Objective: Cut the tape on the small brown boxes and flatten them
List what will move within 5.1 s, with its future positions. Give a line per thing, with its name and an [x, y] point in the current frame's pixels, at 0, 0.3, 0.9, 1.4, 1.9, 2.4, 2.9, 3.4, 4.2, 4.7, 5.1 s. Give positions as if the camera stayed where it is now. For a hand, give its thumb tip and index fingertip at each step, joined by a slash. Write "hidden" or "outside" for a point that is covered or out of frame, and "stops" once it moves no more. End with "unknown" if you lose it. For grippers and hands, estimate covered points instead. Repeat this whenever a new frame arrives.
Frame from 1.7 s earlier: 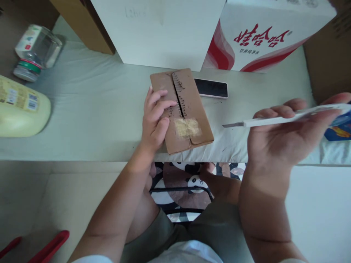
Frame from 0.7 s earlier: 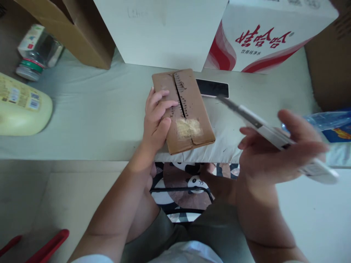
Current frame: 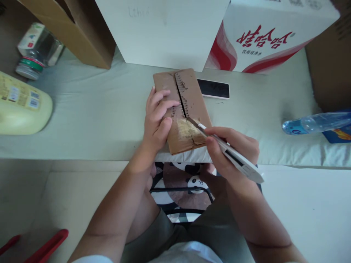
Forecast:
small brown cardboard box: [184, 111] [185, 111] [184, 111] [185, 111] [184, 111] [184, 111] [179, 111] [173, 110] [172, 104] [171, 102] [172, 100]
white utility knife: [229, 152] [225, 155] [229, 158] [228, 162] [232, 168] [235, 162] [253, 170] [227, 178] [217, 126] [223, 133] [223, 133]
right hand: [205, 139]/[203, 135] [203, 140]/[201, 140] [206, 143]/[201, 144] [203, 145]/[199, 146] [207, 149]/[203, 153] [207, 147]/[201, 152] [214, 157]/[209, 159] [215, 191]/[198, 176] [209, 131]/[213, 120] [193, 138]/[194, 125] [200, 135]/[196, 116]

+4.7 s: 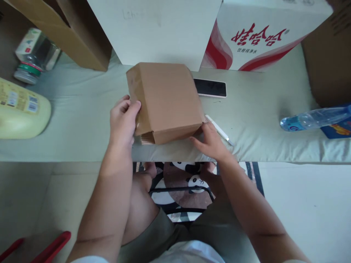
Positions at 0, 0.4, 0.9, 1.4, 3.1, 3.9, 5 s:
small brown cardboard box: [167, 102] [168, 100] [172, 99] [175, 101] [163, 101] [167, 106] [177, 98]
left hand: [138, 101]/[134, 108] [127, 101]/[131, 95] [127, 97]/[137, 96] unknown
right hand: [190, 138]/[191, 124] [197, 135]/[192, 116] [198, 129]/[201, 116] [220, 116]/[215, 129] [219, 121]/[217, 130] [211, 123]/[217, 111] unknown

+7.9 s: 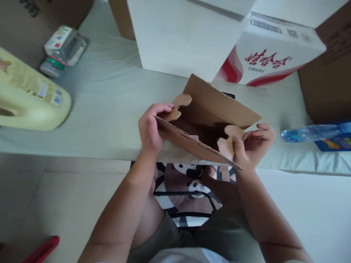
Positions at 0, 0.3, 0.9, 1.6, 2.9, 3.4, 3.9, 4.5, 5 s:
small brown cardboard box: [203, 126] [207, 129] [206, 127] [203, 127] [210, 119] [195, 126] stops
white utility knife: [228, 136] [228, 136] [228, 136] [228, 136] [228, 136] [228, 136] [228, 132] [262, 119] [262, 121]
left hand: [147, 105]/[171, 114] [182, 104]/[186, 102] [184, 107]/[186, 96] [175, 111]/[189, 106] [194, 130]/[185, 141] [192, 109]/[181, 98] stops
right hand: [235, 136]/[247, 132] [242, 141]/[243, 130] [248, 142]/[234, 131] [246, 139]/[232, 132] [239, 141]/[231, 126] [231, 145]/[218, 127] [229, 135]/[229, 125] [256, 126]/[255, 116] [256, 128]/[257, 117]

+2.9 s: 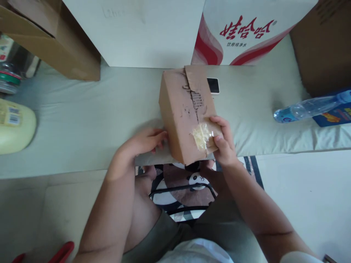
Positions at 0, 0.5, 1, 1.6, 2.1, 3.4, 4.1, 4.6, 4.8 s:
small brown cardboard box: [188, 113] [172, 125] stops
white utility knife: [213, 129] [213, 129] [212, 124] [241, 106] [241, 109] [248, 137] [241, 134] [245, 133] [245, 133]
left hand: [170, 130]/[165, 141] [153, 109]/[142, 97] [152, 109]/[142, 97] [152, 109]/[142, 98] [153, 109]/[143, 98] [153, 118]/[142, 99] [151, 114]/[144, 100] [150, 113]/[144, 99] [149, 111]/[144, 99]
right hand: [216, 135]/[208, 119] [205, 143]/[192, 122] [212, 128]/[212, 117] [234, 115]/[234, 104] [235, 117]/[234, 105] [231, 143]/[222, 133] [229, 140]/[216, 132] [237, 137]/[221, 131] [237, 136]/[221, 132]

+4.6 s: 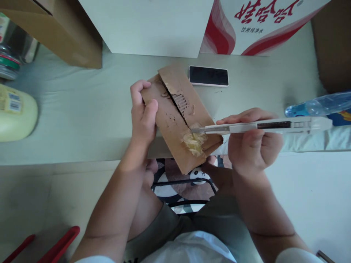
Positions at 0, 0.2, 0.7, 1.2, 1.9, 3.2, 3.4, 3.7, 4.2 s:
white utility knife: [264, 126] [264, 126] [253, 125] [259, 125] [271, 127] [259, 128] [255, 129] [264, 129] [269, 129]
right hand: [258, 129]/[237, 123] [258, 129]/[237, 124] [236, 131]/[223, 125] [247, 130]/[230, 125] [266, 131]/[241, 128] [245, 134]/[228, 131] [237, 138]/[223, 133] [255, 131]/[235, 130] [259, 131]/[238, 132]

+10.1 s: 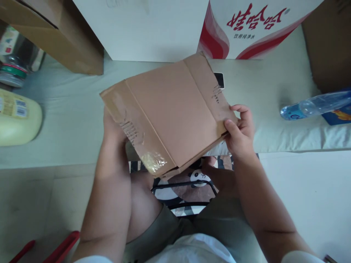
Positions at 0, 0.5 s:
right hand: [223, 120]/[229, 111] [213, 122]/[218, 127]

